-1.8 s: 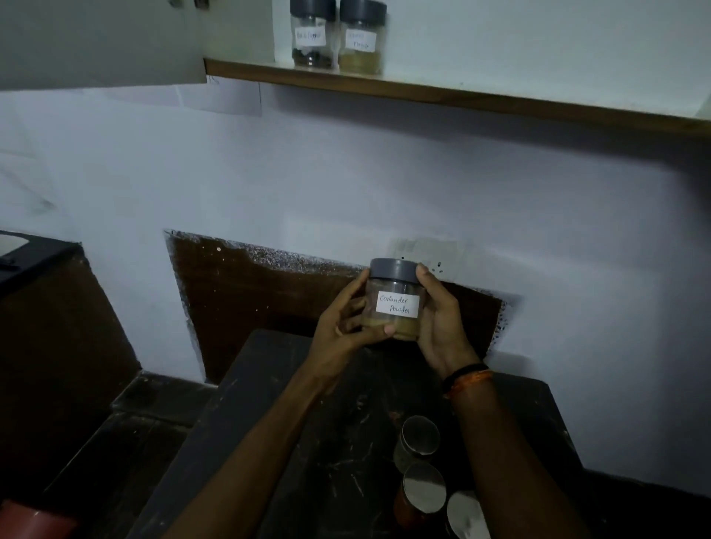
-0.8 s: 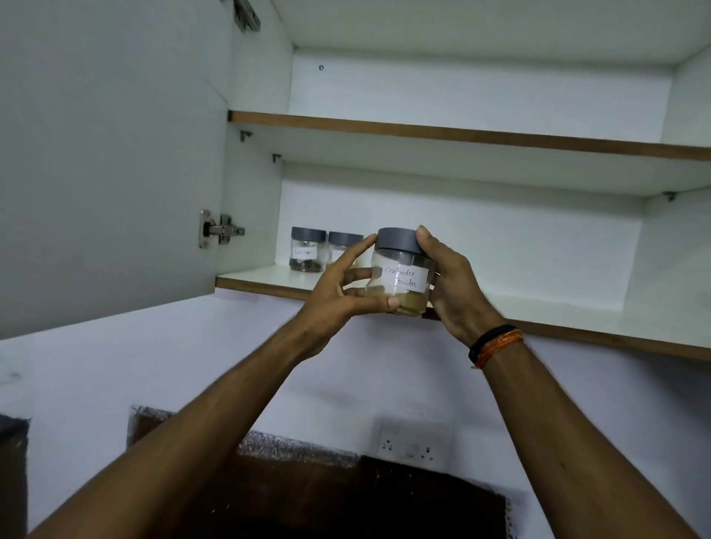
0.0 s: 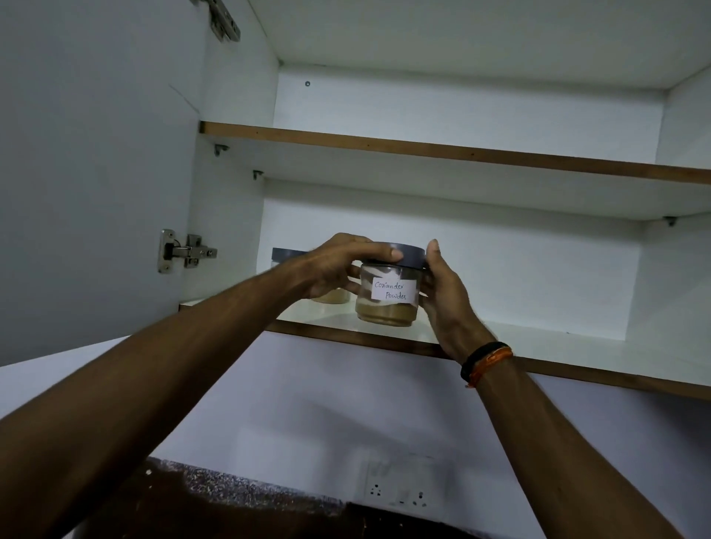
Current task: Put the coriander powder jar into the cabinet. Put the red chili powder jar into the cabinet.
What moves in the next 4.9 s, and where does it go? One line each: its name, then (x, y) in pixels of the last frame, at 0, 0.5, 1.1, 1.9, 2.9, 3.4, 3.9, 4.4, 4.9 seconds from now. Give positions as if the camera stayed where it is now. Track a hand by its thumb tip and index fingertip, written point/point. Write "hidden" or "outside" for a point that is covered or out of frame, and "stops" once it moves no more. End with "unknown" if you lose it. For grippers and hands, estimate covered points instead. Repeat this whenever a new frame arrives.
coriander powder jar with grey lid: (390, 284) (377, 285) (374, 288) (369, 285) stops
left hand: (398, 258)/(393, 261) (386, 262)/(382, 261) (374, 269)/(379, 265) (367, 268)/(369, 267) (382, 308)/(379, 282) (395, 441)/(394, 406) outside outside outside
right hand: (433, 244)/(398, 253) (428, 316)/(439, 346) (431, 318)/(439, 346) (430, 316)/(436, 341) (434, 321)/(441, 344) (410, 416)/(415, 376) outside outside outside

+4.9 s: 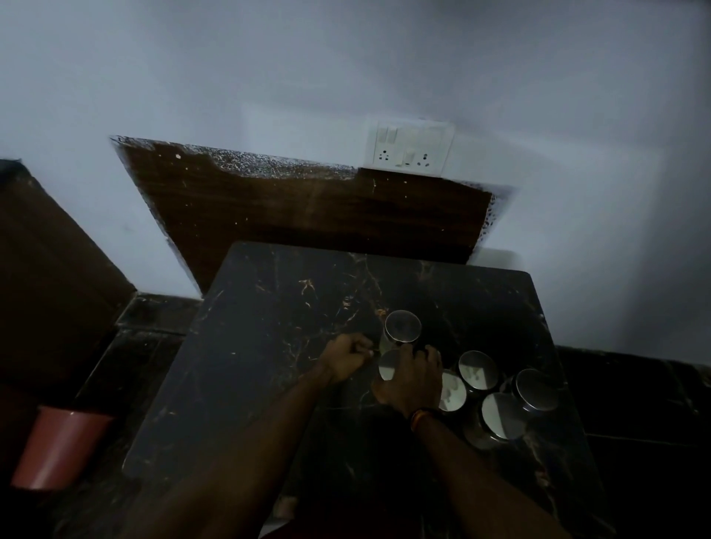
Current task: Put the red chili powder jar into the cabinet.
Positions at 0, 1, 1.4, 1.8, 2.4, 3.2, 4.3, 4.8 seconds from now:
red chili powder jar with steel lid: (390, 372) (375, 310) (394, 304) (390, 279) (420, 114) outside outside outside
left hand: (366, 355)/(374, 349) (361, 324)/(358, 300) (378, 319)/(375, 293) (385, 306)/(372, 266) (416, 66)/(416, 90) outside outside outside
right hand: (374, 380)/(404, 349) (391, 288)/(409, 272) (405, 271)/(411, 266) (397, 242)/(399, 237) (438, 55)/(426, 61) outside outside outside

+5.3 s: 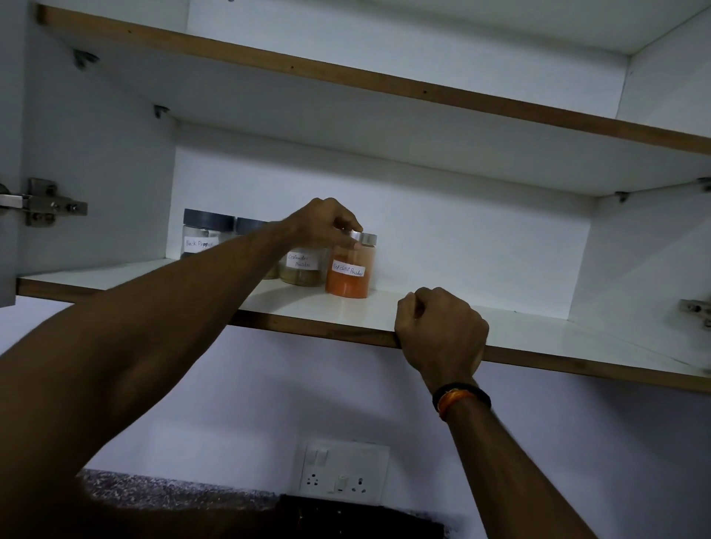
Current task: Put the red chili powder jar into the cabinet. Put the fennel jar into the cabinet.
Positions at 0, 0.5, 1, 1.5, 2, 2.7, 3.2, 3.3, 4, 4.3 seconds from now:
left hand: (357, 241)/(358, 231) (355, 242)/(355, 232) (355, 244)/(355, 236) (354, 240)/(354, 214) (355, 303)/(355, 269) outside/(347, 520) outside outside outside outside
right hand: (415, 295)/(417, 320) (416, 296)/(417, 321) (415, 295)/(417, 320) (419, 296)/(423, 324) (413, 310)/(419, 337) outside/(388, 487) outside outside outside outside

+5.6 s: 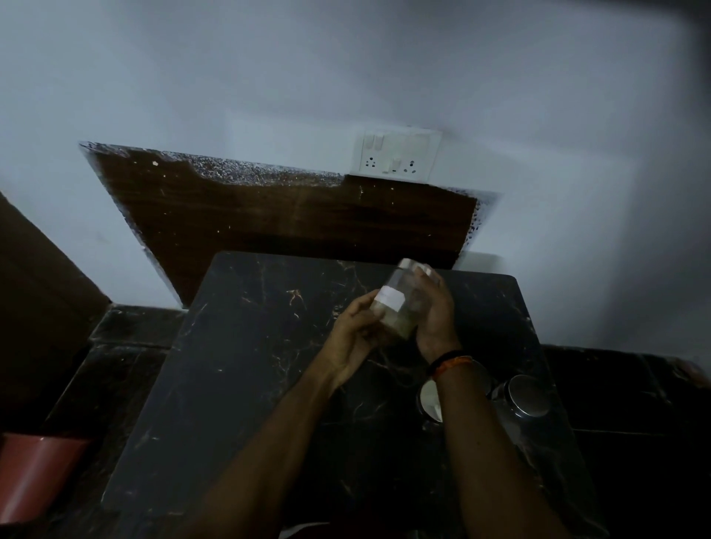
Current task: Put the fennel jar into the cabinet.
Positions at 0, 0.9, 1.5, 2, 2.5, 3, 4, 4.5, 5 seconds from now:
fennel jar with steel lid: (402, 299) (446, 95) outside outside outside outside outside outside outside
left hand: (383, 312)/(383, 294) (424, 153)/(416, 85) outside outside outside outside outside outside outside
right hand: (413, 273)/(416, 268) (479, 38)/(453, 49) outside outside outside outside outside outside outside

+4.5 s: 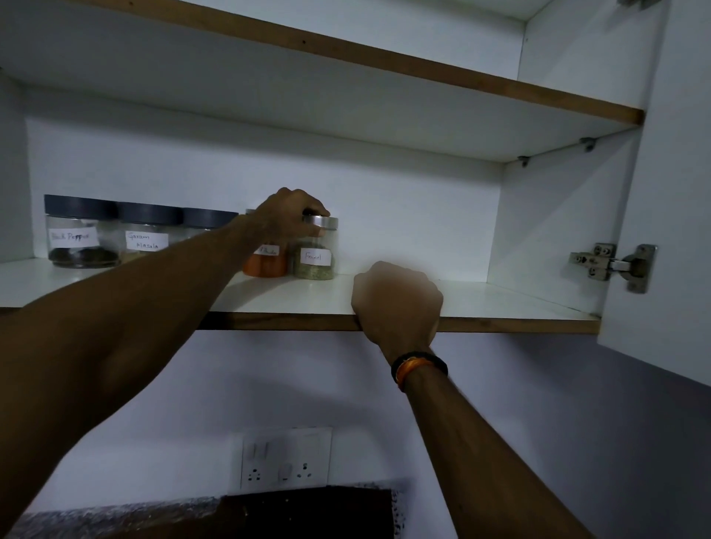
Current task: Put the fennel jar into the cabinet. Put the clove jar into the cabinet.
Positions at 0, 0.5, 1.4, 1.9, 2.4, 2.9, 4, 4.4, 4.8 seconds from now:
left hand: (319, 230)/(323, 218) (318, 239)/(319, 209) (339, 511)/(337, 455) outside outside outside outside outside outside
right hand: (372, 274)/(376, 297) (374, 274)/(377, 296) (397, 478)/(393, 427) outside outside outside outside outside outside

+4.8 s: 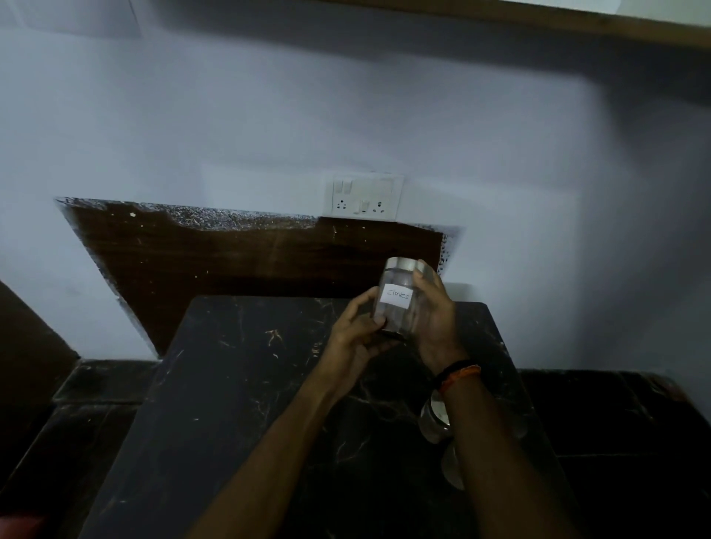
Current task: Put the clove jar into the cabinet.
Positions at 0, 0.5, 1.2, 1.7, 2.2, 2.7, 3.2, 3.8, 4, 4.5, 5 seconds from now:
clove jar with steel lid: (399, 298) (412, 234) outside outside outside outside outside outside outside outside outside
left hand: (381, 318)/(379, 294) (400, 269)/(387, 231) (456, 94)/(441, 36) outside outside outside outside outside outside outside outside
right hand: (410, 274)/(408, 266) (427, 210)/(419, 205) outside outside outside outside/(555, 21) outside/(561, 23) outside/(561, 17) outside/(560, 18) outside/(556, 17) outside/(559, 29)

